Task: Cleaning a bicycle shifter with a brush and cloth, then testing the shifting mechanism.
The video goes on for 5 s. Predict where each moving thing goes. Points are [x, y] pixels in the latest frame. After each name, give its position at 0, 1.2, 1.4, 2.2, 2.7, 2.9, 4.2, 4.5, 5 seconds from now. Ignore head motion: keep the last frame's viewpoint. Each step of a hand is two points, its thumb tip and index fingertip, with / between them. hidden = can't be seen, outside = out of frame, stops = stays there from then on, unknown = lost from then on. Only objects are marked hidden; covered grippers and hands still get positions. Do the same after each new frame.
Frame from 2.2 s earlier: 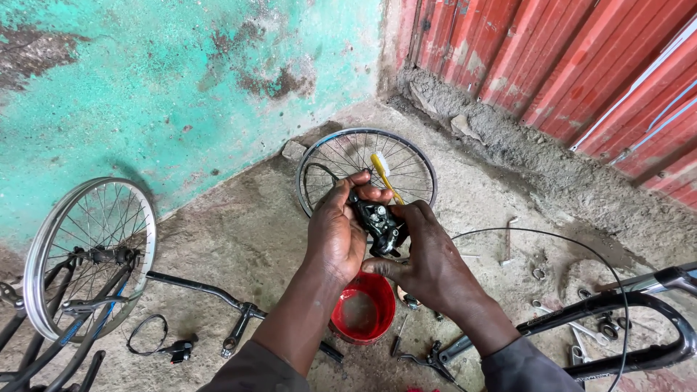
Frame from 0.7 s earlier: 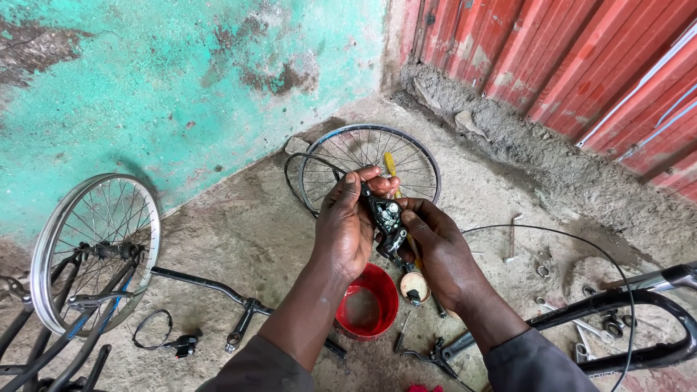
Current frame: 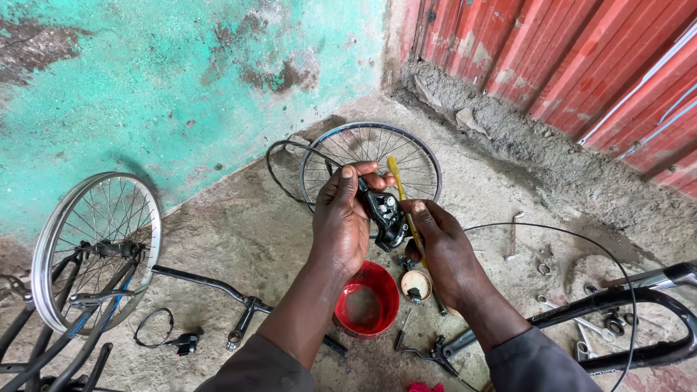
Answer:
black bicycle shifter with cable: [384, 216] [385, 221] [386, 223] [374, 221] [402, 208] [389, 198] [381, 213] [378, 218] [345, 206]
yellow toothbrush: [405, 205] [400, 207] [398, 214] [397, 184] [406, 200] [409, 206] hidden [365, 320] [401, 245]
left hand: [345, 168]/[372, 165] [357, 173]/[369, 168] [361, 175]/[377, 178] [346, 183]/[368, 195] [415, 221]/[382, 197] [402, 203]/[376, 181] [386, 232]/[372, 216] [388, 234]/[371, 219] [353, 227]/[350, 201]
right hand: [421, 205]/[398, 208] [415, 212]/[404, 233] [420, 214]/[404, 238] [399, 213]/[395, 222] [424, 223]/[406, 224] [416, 228]/[410, 223] [396, 338]/[402, 333] [371, 324]/[373, 321] [430, 267]/[419, 252]

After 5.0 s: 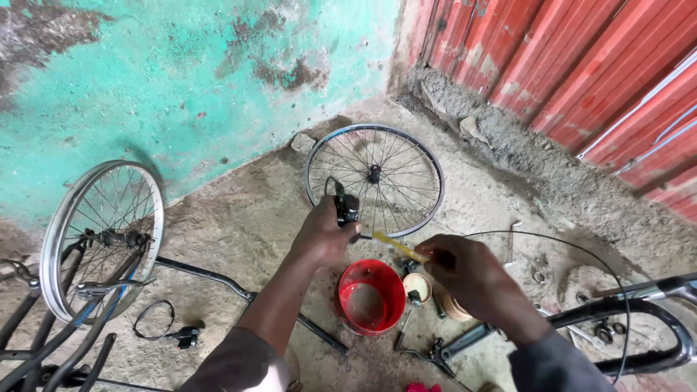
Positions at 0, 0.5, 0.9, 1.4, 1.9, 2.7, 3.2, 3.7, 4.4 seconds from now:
black bicycle shifter with cable: [347, 209] [368, 227] [370, 221] [367, 222] [364, 218] [372, 220] [375, 222] [376, 220] [366, 221]
yellow toothbrush: [403, 248] [411, 224] [409, 224] [398, 223] [394, 227] [415, 204] [416, 210] [405, 215] [403, 224]
left hand: [356, 229]/[352, 204] [378, 240]/[374, 228] [384, 234]/[381, 229] [385, 230]/[381, 227] [379, 228]/[378, 229] [385, 231]/[381, 229] [388, 223]/[381, 227] [395, 234]/[385, 223] [372, 240]/[357, 224]
right hand: [431, 270]/[421, 255] [438, 249]/[428, 232] [435, 250]/[427, 235] [421, 251]/[414, 237] [417, 255]/[408, 241] [437, 231]/[429, 216] [443, 234]/[433, 221] [428, 238]/[419, 233] [426, 243]/[419, 235]

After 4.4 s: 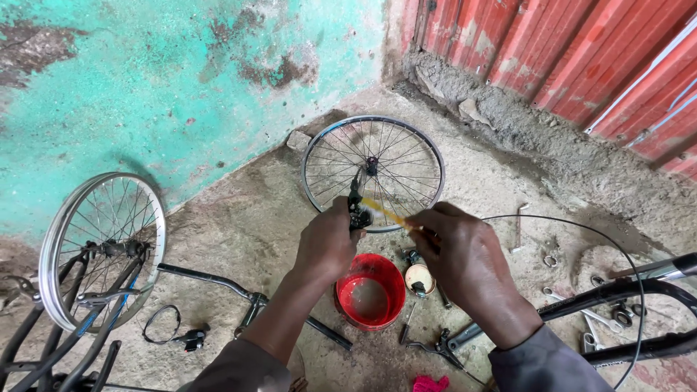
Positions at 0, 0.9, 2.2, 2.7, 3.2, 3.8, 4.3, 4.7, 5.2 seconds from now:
black bicycle shifter with cable: [357, 215] [370, 230] [375, 240] [375, 242] [365, 232] [364, 230] [361, 230] [358, 229] [363, 234]
yellow toothbrush: [392, 217] [409, 219] [414, 223] [396, 231] [387, 232] [384, 228] [382, 232] [389, 228] [389, 229]
left hand: [364, 234]/[349, 219] [383, 245]/[368, 223] [376, 261]/[380, 227] [374, 261]/[376, 228] [371, 249]/[358, 222] [371, 245]/[360, 218] [369, 246]/[358, 219] [368, 240]/[355, 216] [369, 253]/[360, 226]
right hand: [416, 236]/[409, 228] [441, 224]/[434, 219] [444, 218]/[439, 220] [422, 237]/[417, 240] [414, 249]/[405, 255] [419, 245]/[402, 255] [426, 241]/[404, 251] [425, 236]/[409, 247] [420, 235]/[410, 244]

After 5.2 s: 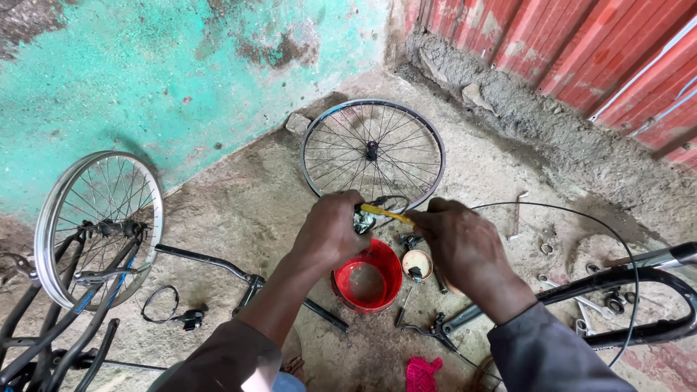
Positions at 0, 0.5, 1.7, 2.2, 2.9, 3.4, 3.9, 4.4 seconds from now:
black bicycle shifter with cable: [363, 220] [359, 230] [358, 264] [339, 243] [340, 235] [348, 240] [356, 239] [348, 223]
yellow toothbrush: [390, 215] [388, 221] [370, 253] [388, 219] [377, 223] [365, 237] [369, 246] [384, 211]
left hand: [369, 239]/[360, 212] [365, 251]/[367, 222] [354, 294]/[368, 255] [341, 267]/[342, 228] [349, 254]/[337, 226] [349, 260]/[344, 229] [357, 262]/[354, 226] [364, 232]/[353, 220]
right hand: [421, 221]/[410, 230] [414, 226]/[407, 221] [393, 240]/[399, 251] [408, 234]/[395, 220] [400, 222]/[398, 219] [386, 233]/[388, 235] [388, 240]/[389, 236] [407, 219]/[404, 218]

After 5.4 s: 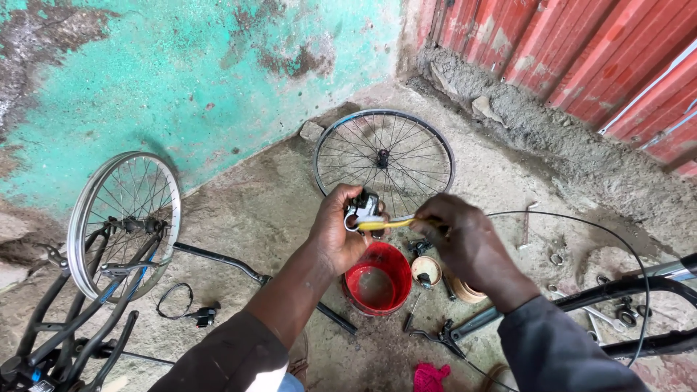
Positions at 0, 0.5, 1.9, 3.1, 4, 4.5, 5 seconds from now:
black bicycle shifter with cable: [364, 210] [368, 215] [355, 209] [370, 219] [371, 218] [366, 217] [351, 205]
yellow toothbrush: [395, 223] [396, 218] [399, 225] [407, 216] [407, 217] [378, 218] [376, 221]
left hand: [357, 185]/[364, 194] [366, 187]/[376, 197] [341, 176]/[346, 187] [376, 190]/[388, 189] [375, 199]/[386, 197] [356, 188]/[357, 186] [341, 184]/[348, 188]
right hand: [412, 228]/[419, 224] [420, 215]/[424, 217] [416, 225]/[426, 231] [432, 218]/[431, 213] [433, 224]/[432, 219] [403, 230]/[391, 222] [399, 232]/[387, 220]

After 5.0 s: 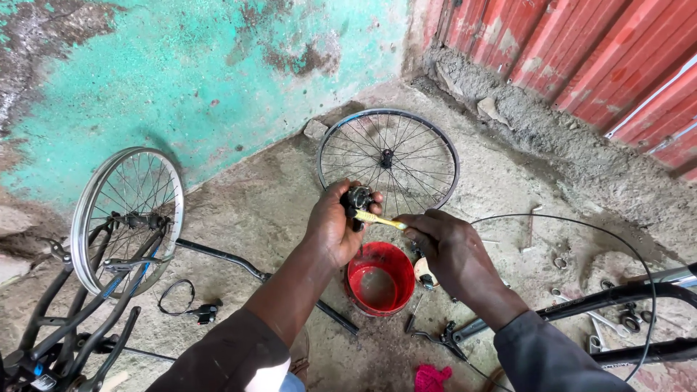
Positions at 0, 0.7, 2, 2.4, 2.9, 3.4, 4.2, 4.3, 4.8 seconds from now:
black bicycle shifter with cable: [357, 204] [356, 207] [367, 214] [372, 223] [376, 230] [380, 236] [377, 229] [380, 225] [365, 216]
yellow toothbrush: [383, 221] [405, 210] [404, 224] [397, 221] [404, 220] [409, 219] [419, 217] [398, 234] [395, 220]
left hand: [348, 183]/[355, 187] [347, 183]/[357, 187] [370, 179]/[370, 182] [370, 185]/[385, 193] [370, 196]/[388, 208] [360, 171]/[400, 211] [347, 170]/[360, 174] [344, 172]/[389, 193] [323, 167]/[359, 184]
right hand: [406, 232]/[394, 220] [429, 219]/[423, 211] [428, 233]/[432, 240] [420, 230]/[421, 232] [426, 222]/[426, 228] [436, 221]/[434, 221] [435, 218]/[439, 217] [413, 232]/[420, 229] [418, 230]/[419, 233]

